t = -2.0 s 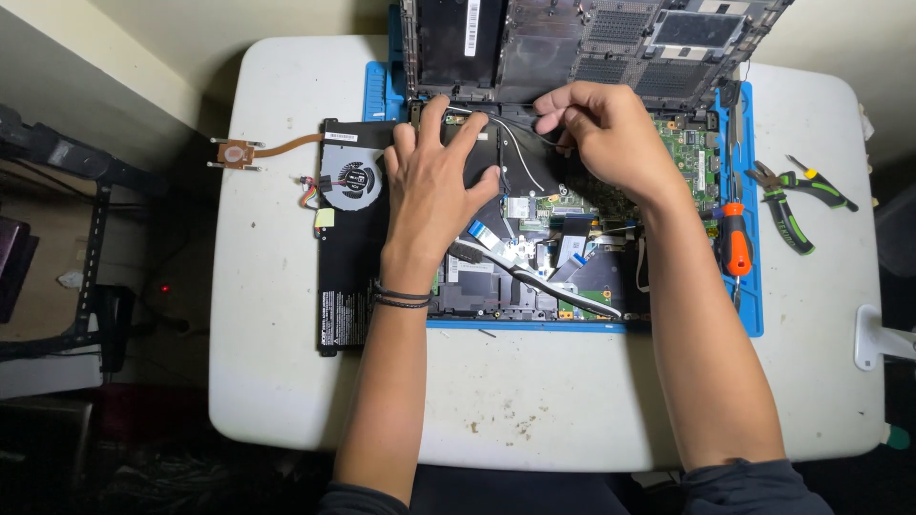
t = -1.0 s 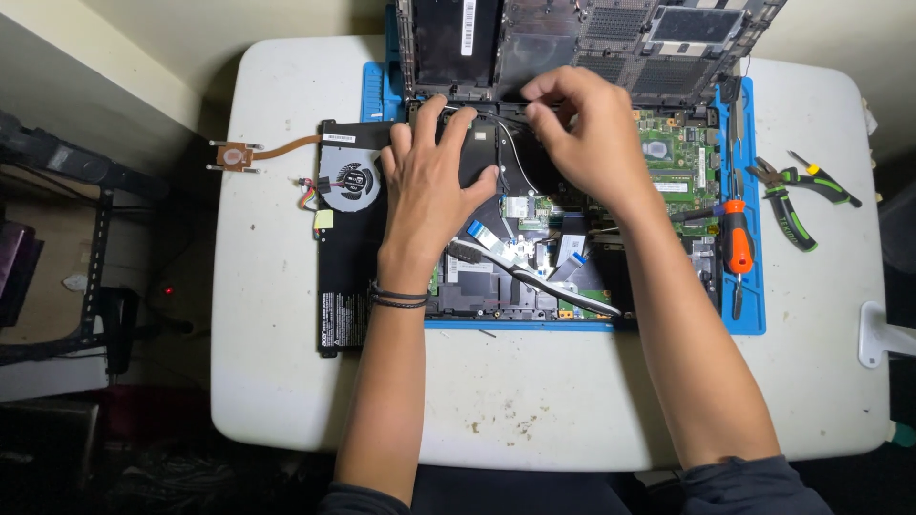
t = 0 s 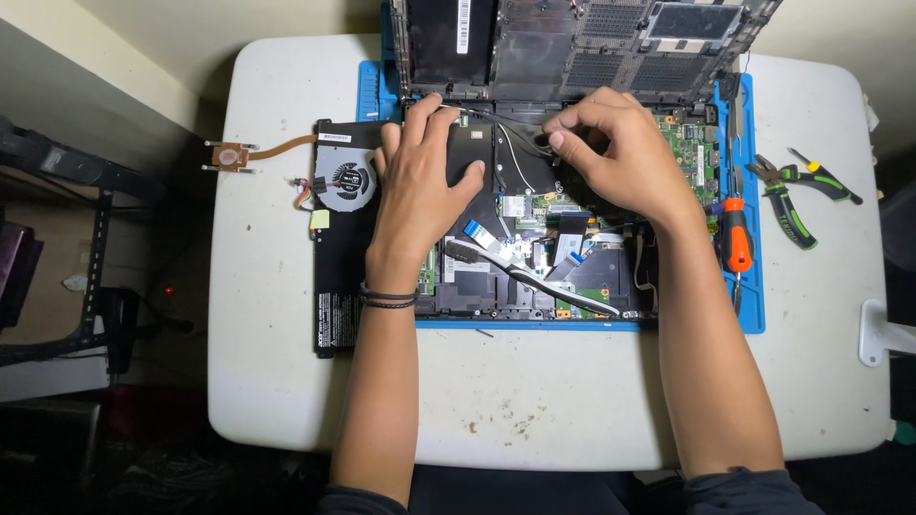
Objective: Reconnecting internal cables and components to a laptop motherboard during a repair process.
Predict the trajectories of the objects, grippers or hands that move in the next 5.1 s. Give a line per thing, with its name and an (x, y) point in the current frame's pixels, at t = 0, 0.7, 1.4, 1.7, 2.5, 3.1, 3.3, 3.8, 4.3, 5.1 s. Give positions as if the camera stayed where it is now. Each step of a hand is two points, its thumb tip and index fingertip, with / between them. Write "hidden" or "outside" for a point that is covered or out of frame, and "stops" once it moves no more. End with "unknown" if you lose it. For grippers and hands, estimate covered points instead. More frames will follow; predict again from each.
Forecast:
thin black cable: (518, 136) (520, 142) (504, 124) (501, 120) (502, 118) (491, 115) (491, 115) (479, 111) (471, 108) (511, 137)
left hand: (477, 165)/(458, 117) (465, 165)/(459, 131) (467, 164)/(461, 128) (466, 165)/(460, 130) (467, 166)/(460, 131) (467, 165)/(460, 131) (467, 166)/(460, 131) (468, 168)/(452, 150) (469, 170)/(453, 149) (470, 168)/(460, 139)
right hand: (553, 136)/(548, 131) (599, 122)/(584, 122) (514, 106)/(529, 114) (518, 98)/(531, 113) (513, 107)/(533, 113) (508, 98)/(520, 114) (524, 102)/(522, 117) (495, 107)/(493, 104) (498, 91)/(503, 107) (538, 113)/(540, 110)

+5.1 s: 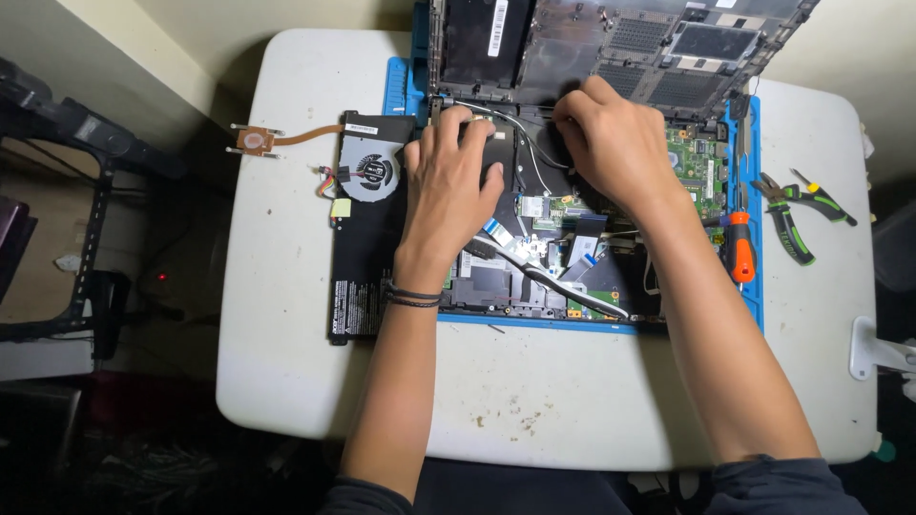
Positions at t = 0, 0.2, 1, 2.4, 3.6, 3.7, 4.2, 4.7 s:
orange and black screwdriver: (740, 242) (740, 242) hidden (727, 242) (776, 230) stops
flat metal pry tool: hidden hidden hidden hidden hidden hidden (547, 118) (584, 132)
left hand: (496, 166)/(489, 137) (495, 166)/(490, 136) (510, 176)/(511, 167) (518, 176)/(520, 163) (516, 162)/(509, 116) (519, 163)/(510, 114) (526, 162)/(523, 122) (503, 161)/(492, 127)
right hand: (564, 118)/(566, 116) (560, 138)/(563, 138) (672, 205)/(661, 205) (755, 221)/(758, 218) (578, 136)/(563, 136) (579, 136)/(561, 131) (573, 140)/(555, 127) (607, 153)/(598, 141)

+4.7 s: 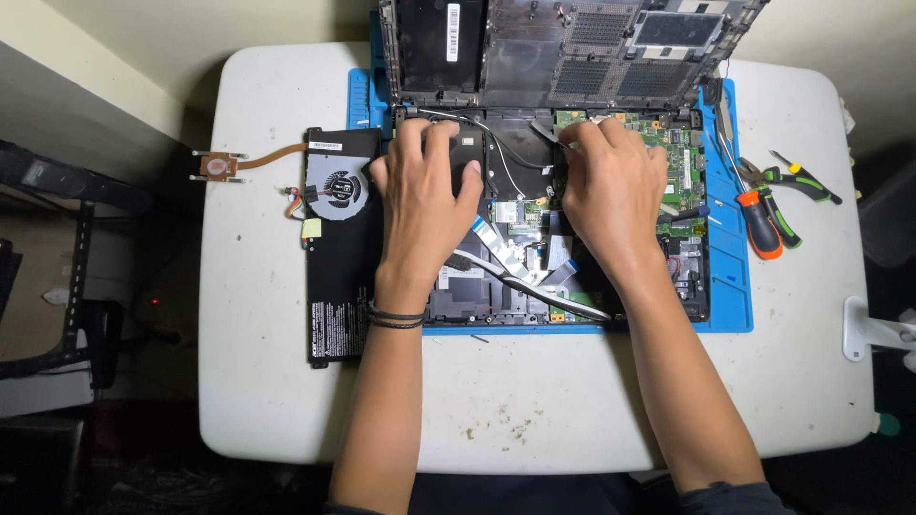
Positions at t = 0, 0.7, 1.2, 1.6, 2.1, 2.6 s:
flat metal pry tool: (548, 134) (508, 116) (539, 143) (564, 165) (596, 193) (593, 187)
thin black cable: (510, 152) (495, 132) (486, 113) (483, 128) (467, 119) (461, 115)
left hand: (470, 168)/(456, 135) (470, 178)/(458, 156) (469, 176)/(461, 144) (474, 174)/(454, 115) stops
right hand: (576, 152)/(566, 141) (520, 125)/(524, 109) (514, 103)/(510, 109) (511, 140)/(499, 141) (492, 120)/(493, 129) (479, 112)/(488, 119)

